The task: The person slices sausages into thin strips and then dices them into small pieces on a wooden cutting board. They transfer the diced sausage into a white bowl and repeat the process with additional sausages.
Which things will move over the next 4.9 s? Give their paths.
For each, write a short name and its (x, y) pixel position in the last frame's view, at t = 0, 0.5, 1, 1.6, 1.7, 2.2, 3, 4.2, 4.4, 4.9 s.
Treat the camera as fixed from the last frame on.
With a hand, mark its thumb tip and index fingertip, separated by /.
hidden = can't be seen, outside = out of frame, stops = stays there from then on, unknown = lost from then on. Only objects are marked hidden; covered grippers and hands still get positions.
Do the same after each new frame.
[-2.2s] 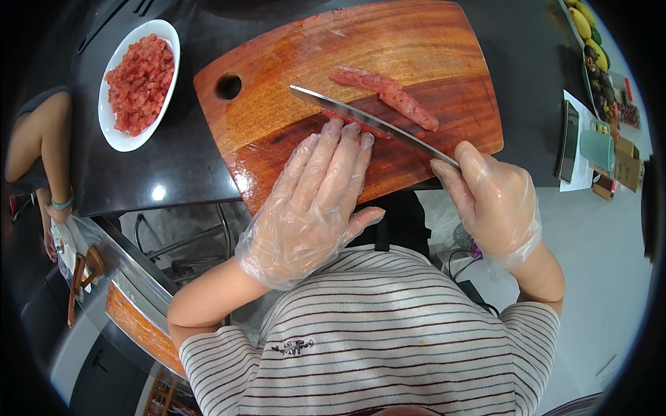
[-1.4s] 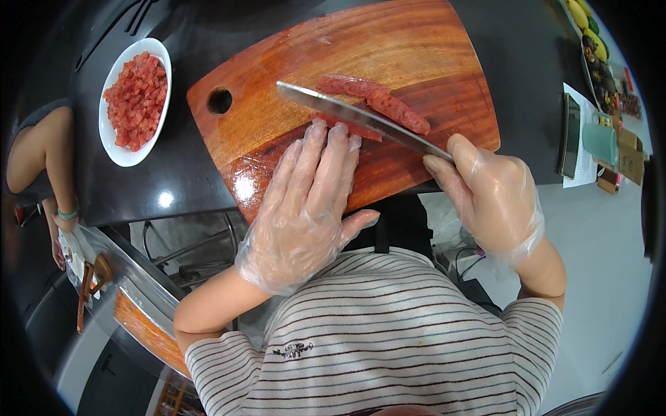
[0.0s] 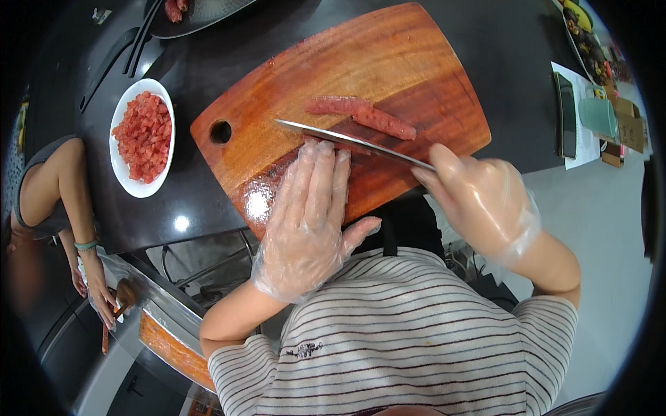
steel kitchen knife: (362, 145) (370, 98) (460, 71) (468, 82) (465, 79) (365, 136) (326, 176) (350, 146) (344, 160) (345, 163)
bunch of thin sausage strips: (339, 145) (356, 142) stops
red sausage piece: (337, 105) (337, 102) (337, 99) (323, 154) (320, 163) (310, 206) (329, 213) (324, 169) (329, 167) (331, 165)
red sausage piece: (384, 123) (384, 123) (384, 123) (387, 128) (388, 126) (312, 184) (308, 180) (381, 133) stops
left hand: (371, 225)/(343, 154) (344, 210)/(336, 156) (315, 107)/(308, 87) (363, 129)/(362, 108) (363, 121)/(365, 102) (297, 211)/(296, 182) (335, 227)/(316, 187) (326, 197)/(329, 176) (343, 218)/(344, 188) (343, 222)/(340, 181)
right hand: (410, 176)/(441, 171) (414, 141)/(435, 148) (479, 114)/(471, 135) (478, 123)/(472, 142) (477, 123)/(472, 141) (413, 171)/(434, 171) (380, 194)/(410, 189) (400, 177)/(428, 176) (398, 187)/(426, 184) (403, 197)/(430, 196)

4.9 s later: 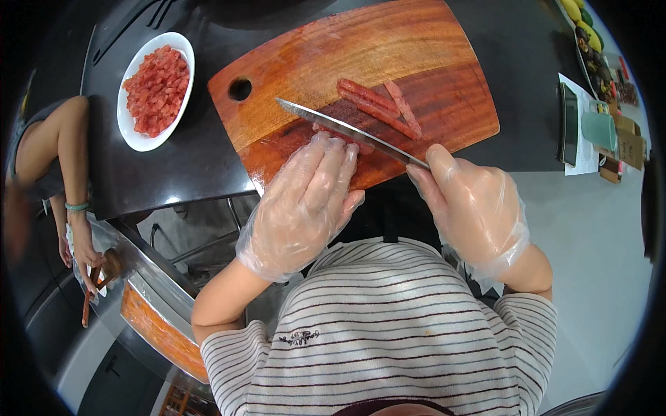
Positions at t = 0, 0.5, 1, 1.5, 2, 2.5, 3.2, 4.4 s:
steel kitchen knife: (359, 135) (353, 135) (358, 109) (380, 116) (392, 149) (495, 114) (429, 94) (375, 99)
bunch of thin sausage strips: (375, 105) (375, 105) (375, 105) (381, 101) (379, 106) (373, 111) (323, 88) (319, 110)
left hand: (349, 197)/(352, 152) (347, 194)/(353, 152) (350, 198)/(354, 148) (312, 114)/(311, 86) (375, 119)/(383, 94) (357, 119)/(386, 79) (317, 103)/(299, 65) (334, 132)/(296, 97)
right hand: (414, 173)/(440, 175) (399, 172)/(428, 175) (402, 146)/(427, 149) (430, 150)/(447, 136) (431, 179)/(447, 163) (523, 166)/(541, 168) (469, 142)/(469, 123) (428, 145)/(420, 112)

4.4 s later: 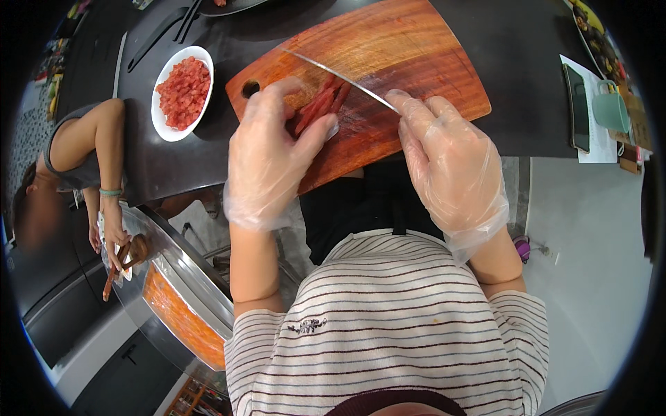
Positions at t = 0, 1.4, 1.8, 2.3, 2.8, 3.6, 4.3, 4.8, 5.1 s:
steel kitchen knife: (359, 87) (339, 82) (343, 84) (335, 85) (337, 85) (338, 88) (340, 85) (335, 89) (329, 86)
bunch of thin sausage strips: (322, 104) (332, 99) stops
left hand: (330, 120)/(297, 92) (336, 122)/(326, 98) (334, 120)/(329, 97) (333, 124)/(329, 100) (336, 123)/(323, 96) (339, 125)/(322, 99) (333, 128)/(323, 103) stops
right hand: (413, 125)/(401, 95) (439, 135)/(372, 90) (442, 138)/(375, 95) (442, 137)/(369, 92) (433, 132)/(367, 90) (436, 135)/(369, 91) (435, 131)/(372, 86) (434, 135)/(368, 91) (420, 129)/(353, 89)

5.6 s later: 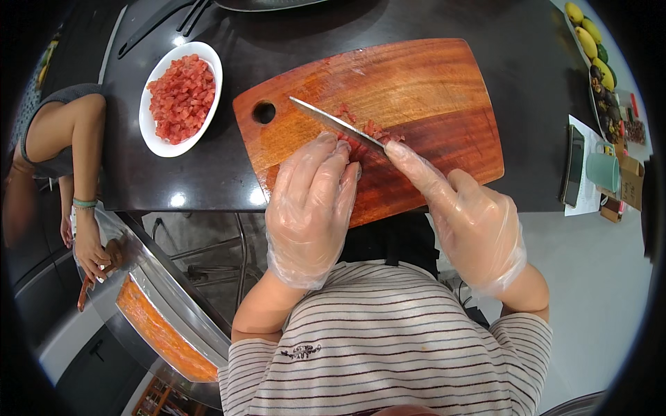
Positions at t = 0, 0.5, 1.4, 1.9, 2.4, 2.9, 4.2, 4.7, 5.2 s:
steel kitchen knife: (356, 133) (352, 134) (394, 114) (363, 138) (363, 139) (368, 132) (364, 131) (355, 143) (357, 123)
right hand: (445, 198)/(395, 149) (438, 194)/(385, 148) (450, 184)/(422, 128) (448, 207)/(401, 156) (442, 199)/(396, 149) (442, 196)/(406, 146) (435, 188)/(401, 140) (436, 204)/(379, 157) (433, 186)/(389, 134)

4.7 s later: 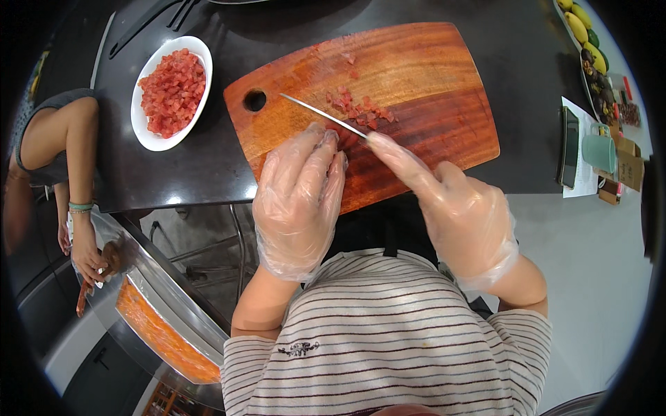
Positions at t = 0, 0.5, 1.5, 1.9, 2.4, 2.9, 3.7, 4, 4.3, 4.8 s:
steel kitchen knife: (346, 126) (347, 106) (331, 116) (313, 107) (328, 122) (355, 129) (342, 129) (325, 128) (325, 131) (327, 111)
bunch of thin sausage strips: (340, 139) (337, 135) (335, 140) (330, 131) (328, 136) (331, 138) (331, 142) (326, 142) stops
left hand: (337, 158)/(332, 139) (337, 157)/(329, 139) (335, 158)/(327, 138) (332, 161)/(329, 141) (328, 161)/(325, 145) (328, 162)/(322, 147) (329, 163)/(323, 148) (329, 160)/(320, 149) stops
right hand: (431, 185)/(370, 137) (427, 166)/(378, 114) (405, 162)/(361, 112) (400, 156)/(347, 113) (427, 170)/(364, 127) (435, 177)/(385, 129) (417, 173)/(360, 127) (427, 184)/(367, 137) (424, 186)/(354, 143) (412, 163)/(363, 113)

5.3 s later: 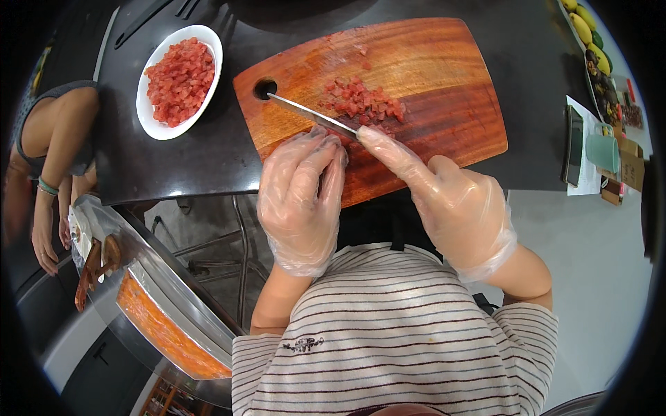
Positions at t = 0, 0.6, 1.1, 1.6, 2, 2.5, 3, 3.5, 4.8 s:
steel kitchen knife: (333, 122) (329, 116) (324, 133) (324, 124) (317, 113) (321, 112) (328, 116) (335, 132) (334, 126)
bunch of thin sausage strips: (336, 135) (330, 137) (331, 145) (332, 139) (328, 141) (330, 149) stops
left hand: (338, 157)/(332, 144) (339, 160)/(327, 143) (335, 161)/(329, 151) (337, 162)/(330, 149) (325, 161)/(316, 155) (348, 161)/(319, 138) (341, 163)/(318, 144) (337, 162)/(330, 155) (335, 167)/(307, 147)
right hand: (429, 180)/(367, 134) (422, 170)/(371, 126) (426, 189)/(360, 148) (409, 171)/(348, 130) (396, 159)/(346, 109) (397, 166)/(346, 111) (418, 171)/(366, 122) (428, 193)/(369, 146) (414, 171)/(357, 124)

